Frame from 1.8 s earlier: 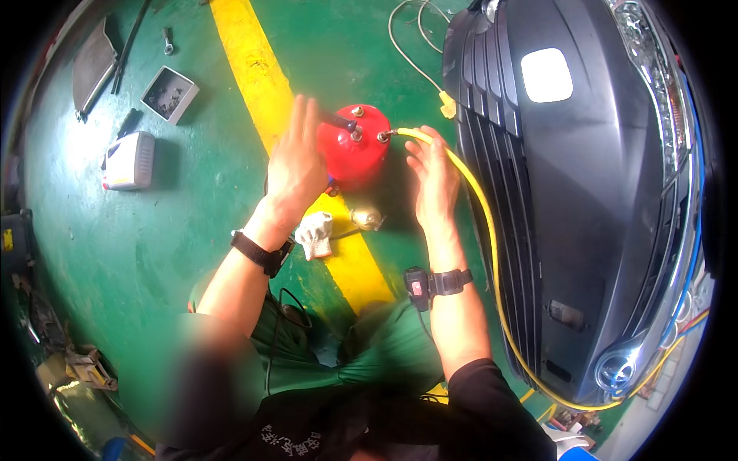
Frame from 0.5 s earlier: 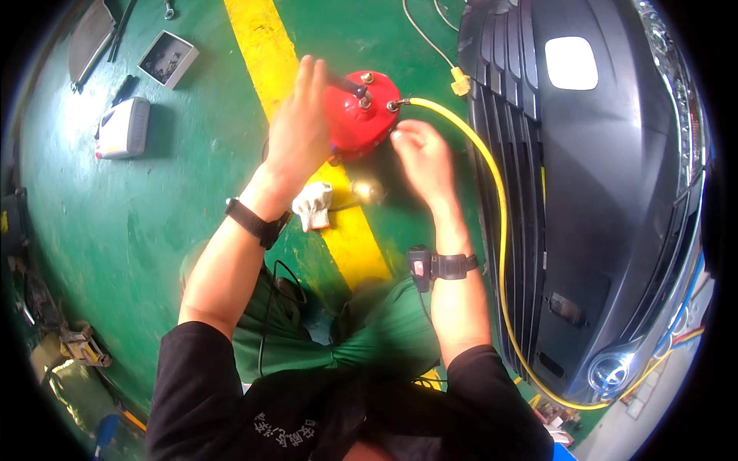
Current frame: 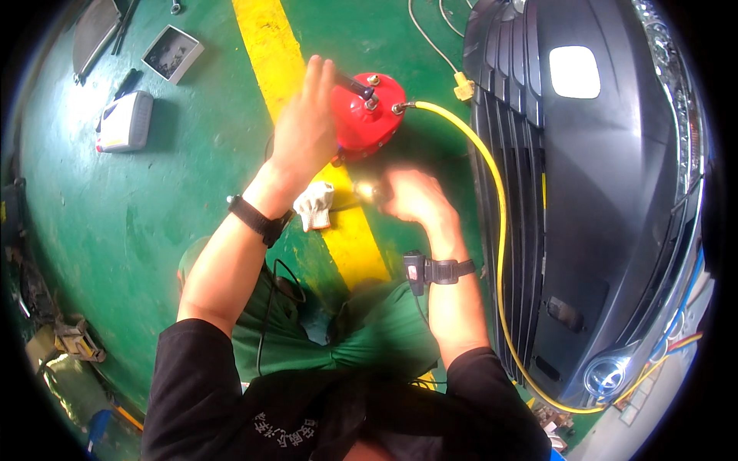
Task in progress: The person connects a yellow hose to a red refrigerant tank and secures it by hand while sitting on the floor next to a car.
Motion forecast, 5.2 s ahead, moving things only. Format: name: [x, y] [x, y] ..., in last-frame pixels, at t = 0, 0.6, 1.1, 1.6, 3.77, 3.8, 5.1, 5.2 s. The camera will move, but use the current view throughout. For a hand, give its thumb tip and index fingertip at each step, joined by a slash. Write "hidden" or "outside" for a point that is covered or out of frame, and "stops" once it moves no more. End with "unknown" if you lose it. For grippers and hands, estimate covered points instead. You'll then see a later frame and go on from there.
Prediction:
small gold refrigerant can with tap valve: [369, 190] [375, 179] [344, 196] [350, 190] [335, 194] stops
right hand: [387, 203]/[386, 189] [392, 191]/[385, 185] [363, 206]/[360, 200] [366, 200]/[364, 197] [350, 209]/[352, 204] [350, 209]/[351, 204] [342, 207]/[344, 201] [343, 208]/[345, 203]

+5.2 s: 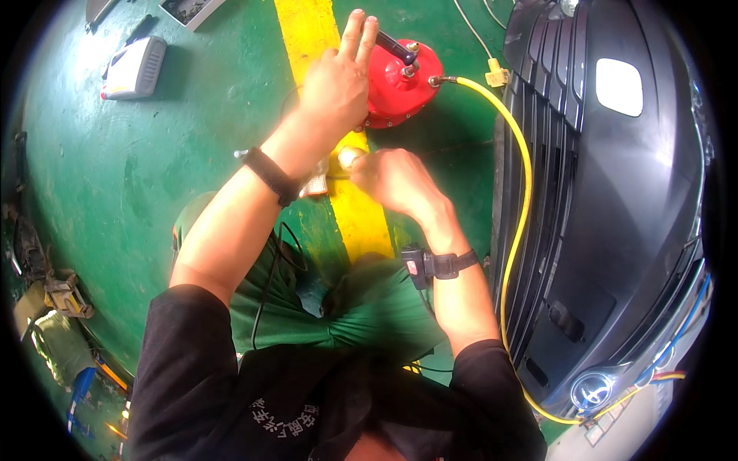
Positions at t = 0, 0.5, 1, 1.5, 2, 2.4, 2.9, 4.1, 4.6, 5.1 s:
right hand: [362, 177]/[363, 171] [366, 171]/[361, 170] [370, 175]/[354, 169] [370, 165]/[369, 159] [370, 166]/[370, 163] [369, 163]/[371, 162] [369, 161]/[374, 162] [369, 161]/[372, 163] [374, 168]/[371, 164] [370, 163]/[373, 162]

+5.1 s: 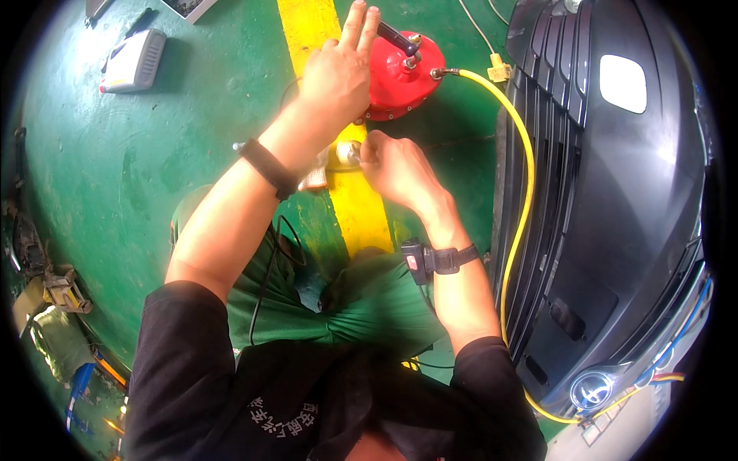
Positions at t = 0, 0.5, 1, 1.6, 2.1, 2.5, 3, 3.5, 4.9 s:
left hand: [354, 68]/[372, 11] [352, 70]/[371, 13] [353, 66]/[374, 11] [360, 66]/[367, 14] [379, 42]/[349, 19] [344, 34]/[351, 31] [349, 48]/[360, 48] [349, 51]/[359, 54] [352, 45]/[361, 49]
right hand: [369, 155]/[373, 154] [360, 159]/[360, 160] [361, 156]/[361, 155] [364, 144]/[363, 147] [355, 147]/[354, 148] [351, 151]/[357, 156] [347, 144]/[354, 156] [350, 143]/[353, 151] [353, 151]/[356, 160]

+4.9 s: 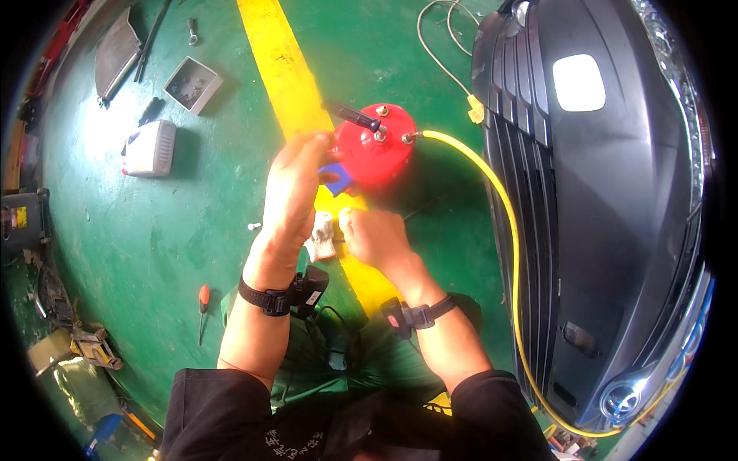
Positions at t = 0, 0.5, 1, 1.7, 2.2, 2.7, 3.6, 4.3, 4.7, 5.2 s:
left hand: [320, 137]/[331, 136] [319, 138]/[332, 137] [320, 138]/[333, 137] [320, 138]/[334, 136] [323, 138]/[338, 137] [327, 138]/[342, 139] [332, 145]/[344, 144] [336, 151]/[350, 149] [343, 153]/[354, 152] [345, 150]/[356, 150]
right hand: [349, 223]/[354, 230] [347, 224]/[352, 230] [348, 224]/[352, 230] [348, 227]/[351, 231] [348, 227]/[351, 230] [348, 227]/[354, 233] [353, 231]/[351, 224] [359, 231]/[357, 218] [360, 236]/[359, 227] [353, 233]/[360, 224]

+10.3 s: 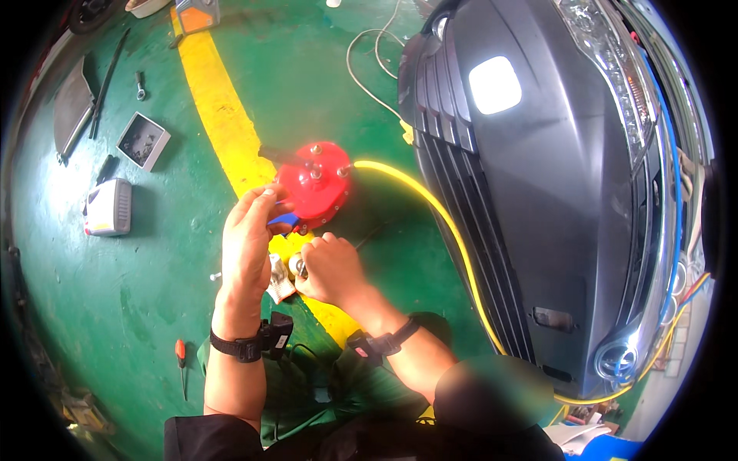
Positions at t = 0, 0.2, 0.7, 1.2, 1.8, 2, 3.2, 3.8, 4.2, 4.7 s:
right hand: [303, 272]/[313, 261] [301, 273]/[311, 261] [300, 274]/[310, 261] [304, 274]/[314, 260] [303, 275]/[311, 262] [305, 274]/[313, 262] [292, 277]/[298, 263] stops

